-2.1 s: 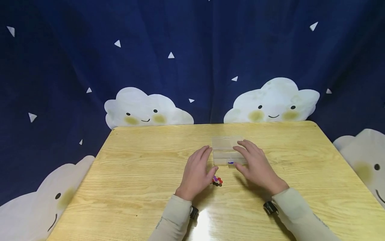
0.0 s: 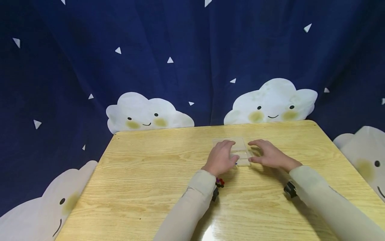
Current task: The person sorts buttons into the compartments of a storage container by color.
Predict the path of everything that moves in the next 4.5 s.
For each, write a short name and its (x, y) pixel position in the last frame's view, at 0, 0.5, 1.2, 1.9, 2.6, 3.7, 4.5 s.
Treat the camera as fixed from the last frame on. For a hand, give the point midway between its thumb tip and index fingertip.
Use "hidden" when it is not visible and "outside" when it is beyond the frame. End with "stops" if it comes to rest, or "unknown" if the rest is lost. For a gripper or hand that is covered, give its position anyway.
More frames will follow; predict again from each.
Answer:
left hand: (238, 149) (243, 150) (242, 153) (225, 155) (206, 164) (213, 166) (209, 170)

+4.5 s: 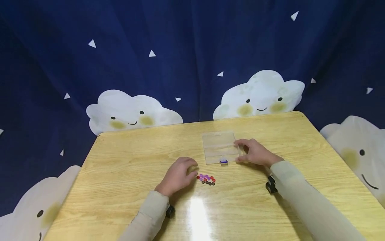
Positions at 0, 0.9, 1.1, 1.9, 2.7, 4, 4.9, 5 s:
small red button: (198, 177) (198, 177) (198, 177) (197, 176) (198, 175) (194, 165) (198, 143) (198, 143)
left hand: (199, 169) (199, 170) (199, 170) (199, 174) (200, 177) (196, 166) (200, 145) (200, 144)

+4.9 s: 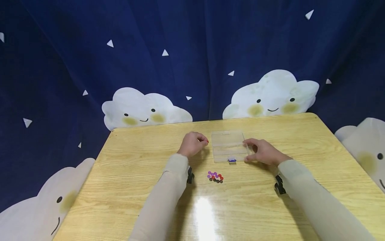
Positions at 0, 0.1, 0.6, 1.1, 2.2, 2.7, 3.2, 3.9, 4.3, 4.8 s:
small red button: (207, 141) (207, 141) (214, 140) (225, 142) (240, 148) (239, 149) (239, 151) (241, 152) stops
left hand: (209, 143) (210, 142) (216, 141) (226, 142) (241, 148) (240, 150) (240, 151) (242, 152) (242, 152) (228, 150)

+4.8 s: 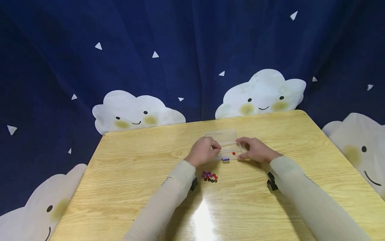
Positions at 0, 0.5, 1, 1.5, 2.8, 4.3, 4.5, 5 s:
small purple button: (204, 173) (204, 173) (204, 173) (204, 173) (204, 172) (199, 169) (199, 164) (206, 154)
left hand: (222, 150) (211, 160) (205, 165) (206, 170) (206, 173) (201, 168) (201, 162) (208, 154)

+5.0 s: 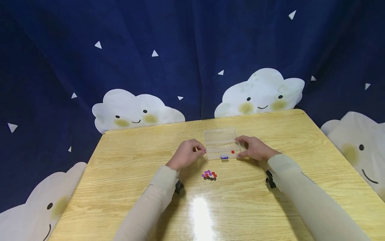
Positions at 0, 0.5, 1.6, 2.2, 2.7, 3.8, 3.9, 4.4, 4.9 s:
small purple button: (205, 153) (210, 145) (215, 141) (216, 140) (220, 142) stops
left hand: (207, 152) (212, 145) (217, 141) (217, 140) (221, 142) stops

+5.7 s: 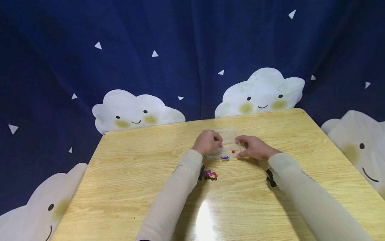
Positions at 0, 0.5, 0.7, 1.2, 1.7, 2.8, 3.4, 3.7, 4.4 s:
left hand: (223, 143) (222, 148) (222, 154) (216, 164) (217, 174) (220, 179) stops

